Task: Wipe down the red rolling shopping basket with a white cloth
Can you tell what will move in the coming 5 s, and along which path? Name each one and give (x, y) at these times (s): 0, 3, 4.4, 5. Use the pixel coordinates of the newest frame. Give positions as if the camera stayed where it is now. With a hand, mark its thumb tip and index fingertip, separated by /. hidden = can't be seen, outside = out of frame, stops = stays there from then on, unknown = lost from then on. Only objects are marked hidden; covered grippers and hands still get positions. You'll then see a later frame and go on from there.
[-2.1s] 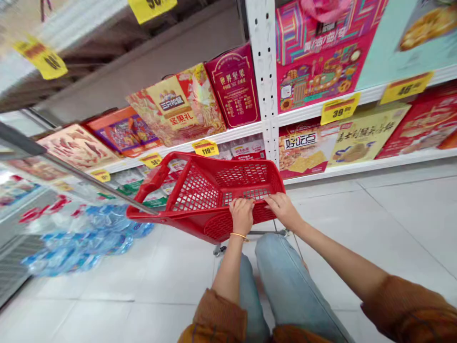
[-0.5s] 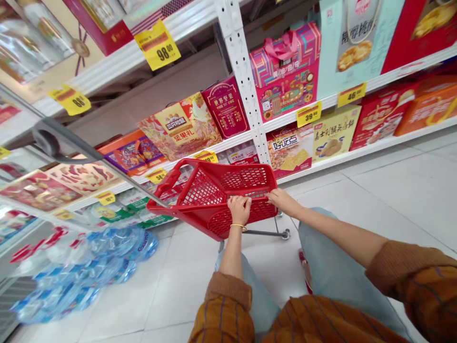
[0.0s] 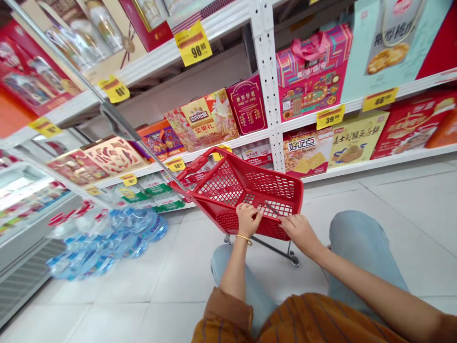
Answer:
red rolling shopping basket: (241, 192) (267, 190) (271, 190) (270, 188)
left hand: (262, 210)/(261, 216) (265, 227)/(269, 233) (271, 235)/(272, 235) (271, 232)/(274, 232)
right hand: (282, 225)/(279, 219) (281, 248)/(273, 243) (284, 242)/(273, 236) (278, 242)/(270, 231)

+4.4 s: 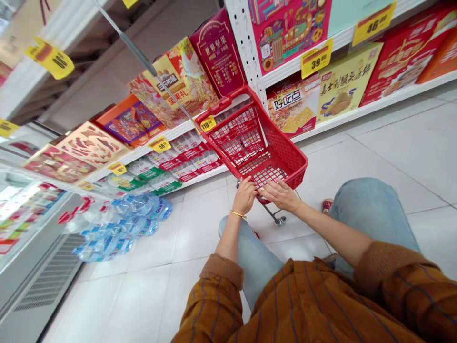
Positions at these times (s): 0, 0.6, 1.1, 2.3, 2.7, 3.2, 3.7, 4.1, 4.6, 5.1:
left hand: (256, 191)/(259, 191) (256, 189)/(260, 188) (255, 188)/(258, 190) (261, 195)/(268, 187) (258, 196)/(264, 189) (254, 200)/(264, 192) (251, 207)/(261, 204) stops
right hand: (270, 195)/(259, 192) (264, 196)/(256, 187) (273, 191)/(265, 187) (286, 184)/(279, 177) (279, 190)/(270, 185) (288, 196)/(277, 194) (276, 202)/(266, 206) (276, 207)/(267, 210) (272, 207)/(262, 213) (272, 209)/(265, 211)

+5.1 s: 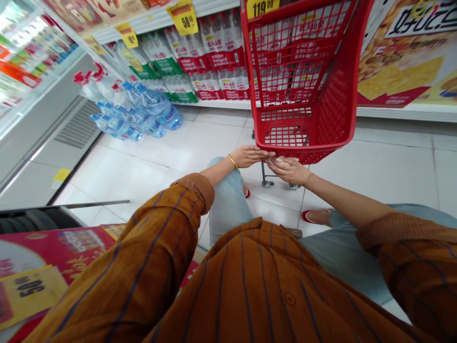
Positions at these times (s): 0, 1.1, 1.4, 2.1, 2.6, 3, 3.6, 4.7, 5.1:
white cloth: (281, 162) (283, 167) (306, 157) (293, 166) (300, 160) (294, 166) (320, 156) (311, 156) (299, 164)
left hand: (255, 159)/(267, 160) (261, 163)/(276, 164) (262, 163)/(277, 162) (262, 162)/(278, 162) (261, 163)/(276, 162) (261, 163)/(276, 162) (269, 163)/(287, 161) (263, 160)/(278, 158) (261, 159)/(275, 157)
right hand: (277, 172)/(268, 170) (281, 178)/(274, 177) (293, 171)/(283, 168) (291, 176)/(283, 175) (289, 169)/(280, 167) (289, 173)/(281, 173) (303, 168)/(294, 167) (296, 166)/(288, 165) (294, 173)/(288, 172)

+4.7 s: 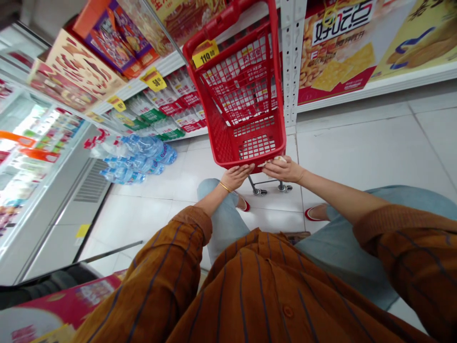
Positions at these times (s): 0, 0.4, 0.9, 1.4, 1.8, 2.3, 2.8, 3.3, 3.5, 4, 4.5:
white cloth: (279, 160) (275, 169) (283, 157) (273, 168) (286, 151) (273, 165) (276, 160) (281, 155) (282, 152) (274, 161) (276, 154)
left hand: (242, 174)/(254, 169) (240, 174)/(251, 169) (240, 174)/(251, 169) (248, 175)/(261, 172) (251, 173)/(264, 168) (249, 173)/(264, 168) (249, 172)/(264, 167) (251, 172)/(266, 168) (251, 172)/(264, 168) (248, 172)/(261, 167) (258, 164)/(256, 149)

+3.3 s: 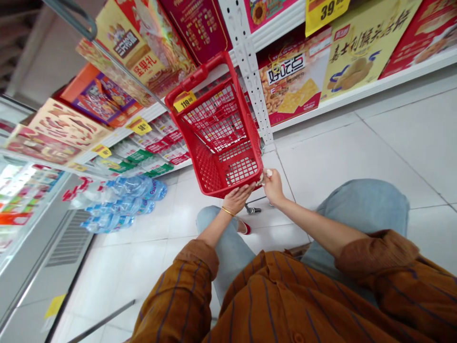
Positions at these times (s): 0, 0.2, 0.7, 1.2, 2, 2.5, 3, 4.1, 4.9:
white cloth: (266, 175) (266, 173) (261, 181) (261, 176) (248, 164) (251, 169) (254, 170) (254, 164) (259, 159)
left hand: (243, 195)/(256, 189) (243, 195)/(254, 190) (240, 195)/(251, 188) (247, 187)/(242, 174) (237, 182)/(240, 179) (238, 187)/(239, 178) (249, 181)/(250, 165) (250, 168)/(246, 152) (259, 170)/(248, 153)
right hand: (264, 171)/(262, 172) (264, 172)/(263, 170) (260, 183)/(261, 169) (260, 180)/(260, 167) (248, 166)/(245, 157) (250, 171)/(250, 161) (253, 172)/(251, 161) (252, 163)/(248, 153) (258, 162)/(257, 152)

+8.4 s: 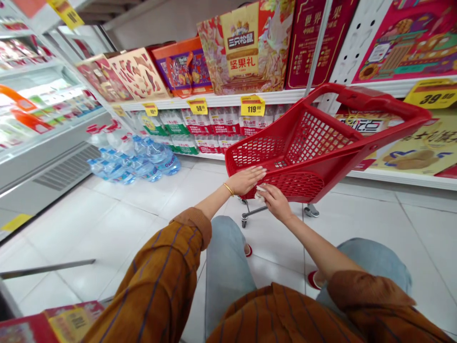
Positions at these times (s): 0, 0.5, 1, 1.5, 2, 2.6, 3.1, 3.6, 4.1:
red rolling shopping basket: (303, 154) (297, 153) (290, 150) (289, 155) (290, 155) (285, 155) (284, 155) (284, 152) (289, 153)
white cloth: (259, 193) (257, 189) (248, 188) (255, 195) (253, 193) (248, 194) hidden hidden hidden
left hand: (255, 184)/(266, 175) (241, 189)/(252, 181) (238, 190)/(247, 185) (234, 189)/(247, 187) (239, 194)/(249, 192) (238, 192)/(248, 189) stops
right hand: (265, 197)/(257, 192) (266, 197)/(256, 194) (254, 194)/(245, 193) (259, 204)/(250, 202) (260, 200)/(251, 199) (255, 198)/(244, 199) (256, 201)/(248, 203) (260, 194)/(250, 194) (263, 203)/(257, 203)

